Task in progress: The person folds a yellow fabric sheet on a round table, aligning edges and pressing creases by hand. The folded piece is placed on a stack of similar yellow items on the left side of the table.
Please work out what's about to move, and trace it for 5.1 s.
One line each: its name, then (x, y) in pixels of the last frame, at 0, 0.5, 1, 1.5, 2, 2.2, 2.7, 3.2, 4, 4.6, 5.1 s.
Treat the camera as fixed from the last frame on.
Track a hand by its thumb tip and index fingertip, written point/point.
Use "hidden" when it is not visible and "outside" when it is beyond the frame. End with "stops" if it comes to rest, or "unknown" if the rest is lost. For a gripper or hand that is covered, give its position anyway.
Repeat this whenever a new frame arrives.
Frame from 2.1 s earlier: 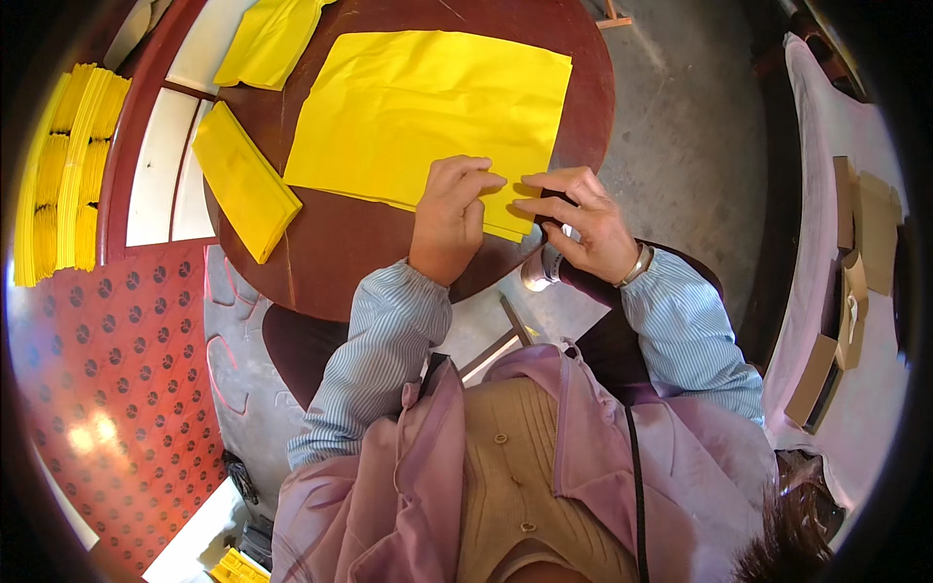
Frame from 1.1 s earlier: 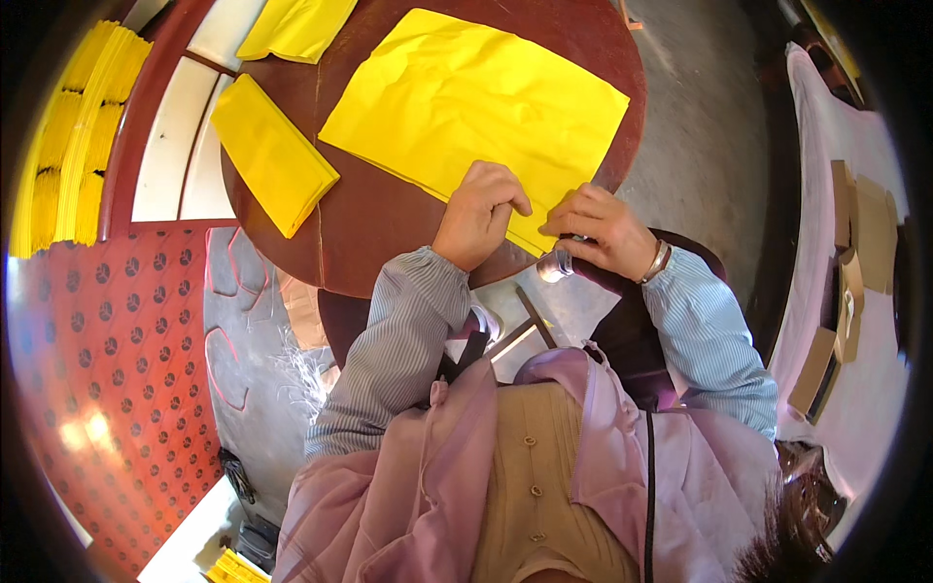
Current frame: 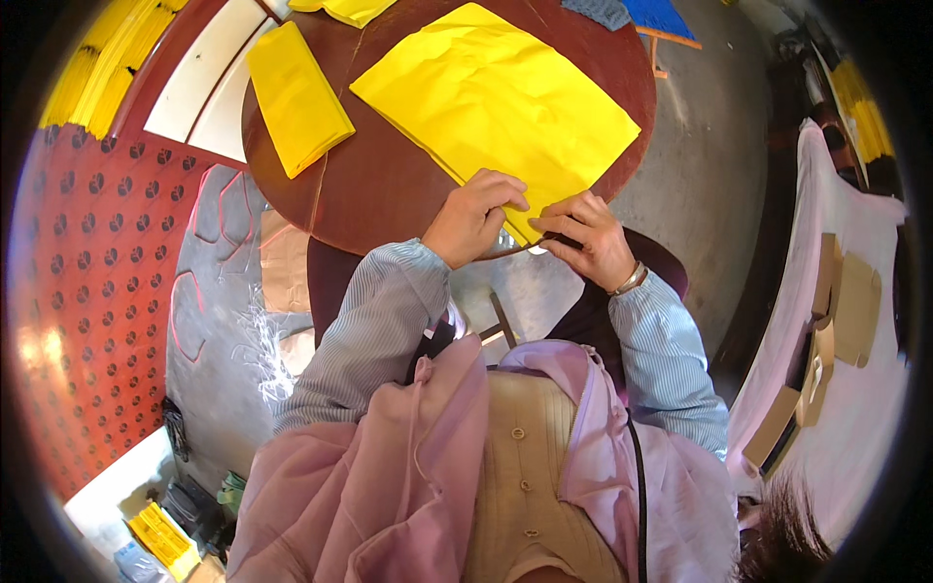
left hand: (497, 206)/(521, 202) (496, 215)/(519, 211) (499, 204)/(517, 199) (517, 198)/(512, 190) (516, 196)/(514, 190) (513, 202)/(515, 194) (517, 200)/(511, 190) (513, 205)/(514, 194) stops
right hand: (547, 248)/(539, 226) (549, 250)/(541, 227) (545, 220)/(546, 208) (543, 230)/(556, 213) (540, 229)/(540, 218) (540, 226)/(546, 218) (537, 228)/(547, 219) (535, 226)/(546, 217) (535, 226)/(546, 212) (533, 227)/(544, 218) (533, 230)/(543, 221)

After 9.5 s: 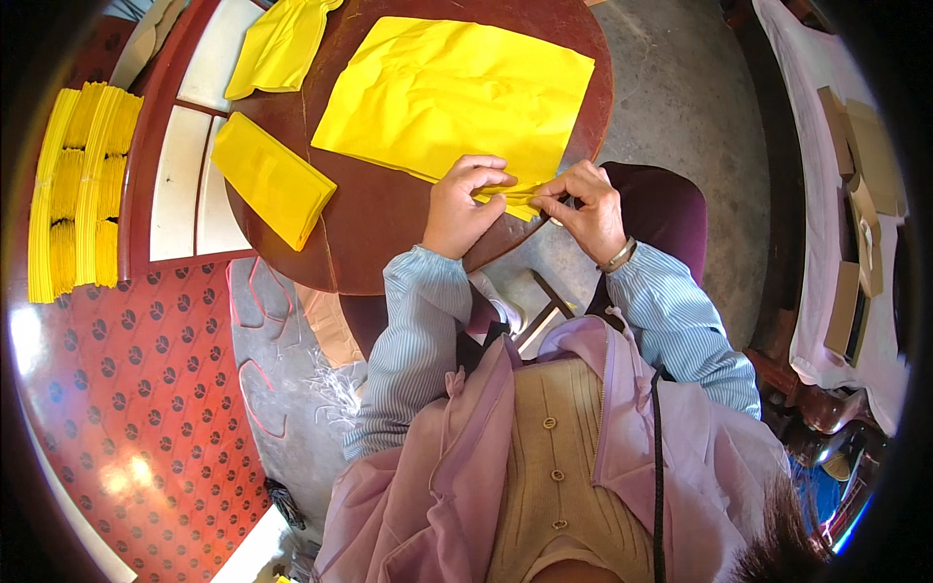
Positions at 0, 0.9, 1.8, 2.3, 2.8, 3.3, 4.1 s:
right hand: (536, 204)/(544, 194) (538, 203)/(544, 194) (535, 205)/(539, 194) (537, 206)/(544, 193) (541, 207)/(544, 198) (546, 209)/(550, 204) outside

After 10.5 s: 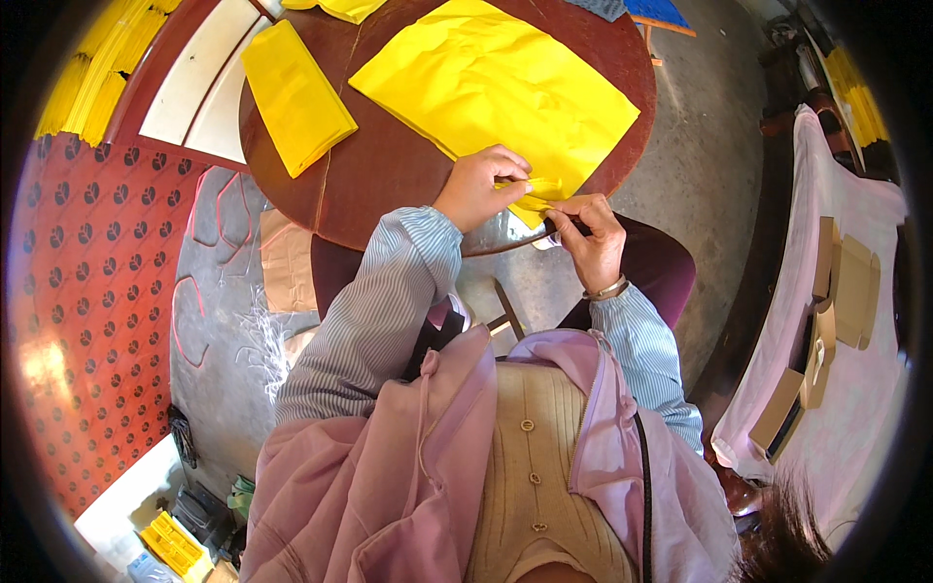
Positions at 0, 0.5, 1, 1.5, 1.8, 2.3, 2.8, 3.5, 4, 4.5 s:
right hand: (550, 216)/(557, 206) (548, 213)/(557, 204) (548, 217)/(558, 198) (550, 214)/(557, 207) (548, 213)/(557, 206) (549, 217)/(555, 207) (547, 215)/(556, 205) (546, 214)/(555, 204) (549, 213)/(558, 200) (547, 205)/(553, 170)

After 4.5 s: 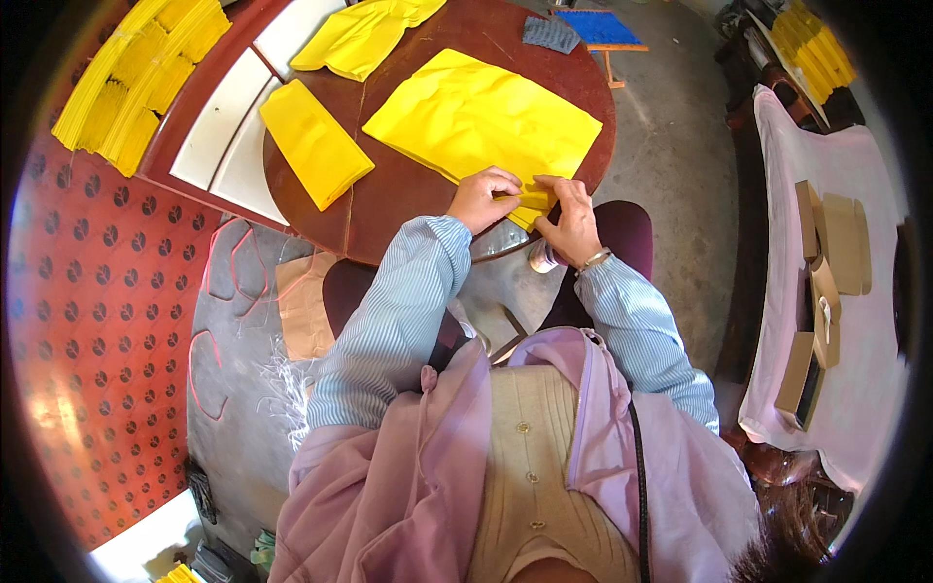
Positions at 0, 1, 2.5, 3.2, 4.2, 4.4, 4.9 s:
large yellow fabric sheets: (485, 128) (495, 151) (494, 158) (495, 157) (490, 145) stops
left hand: (516, 203)/(515, 196) (551, 191)/(560, 176) (406, 182)/(364, 147) (412, 183)/(374, 140) (487, 170)/(459, 135) (489, 166)/(459, 131) (377, 186)/(370, 151)
right hand: (539, 215)/(538, 184) (598, 204)/(596, 194) (595, 159)/(603, 143) (590, 161)/(602, 142) (511, 154)/(505, 122) (508, 161)/(499, 130) (530, 159)/(526, 131)

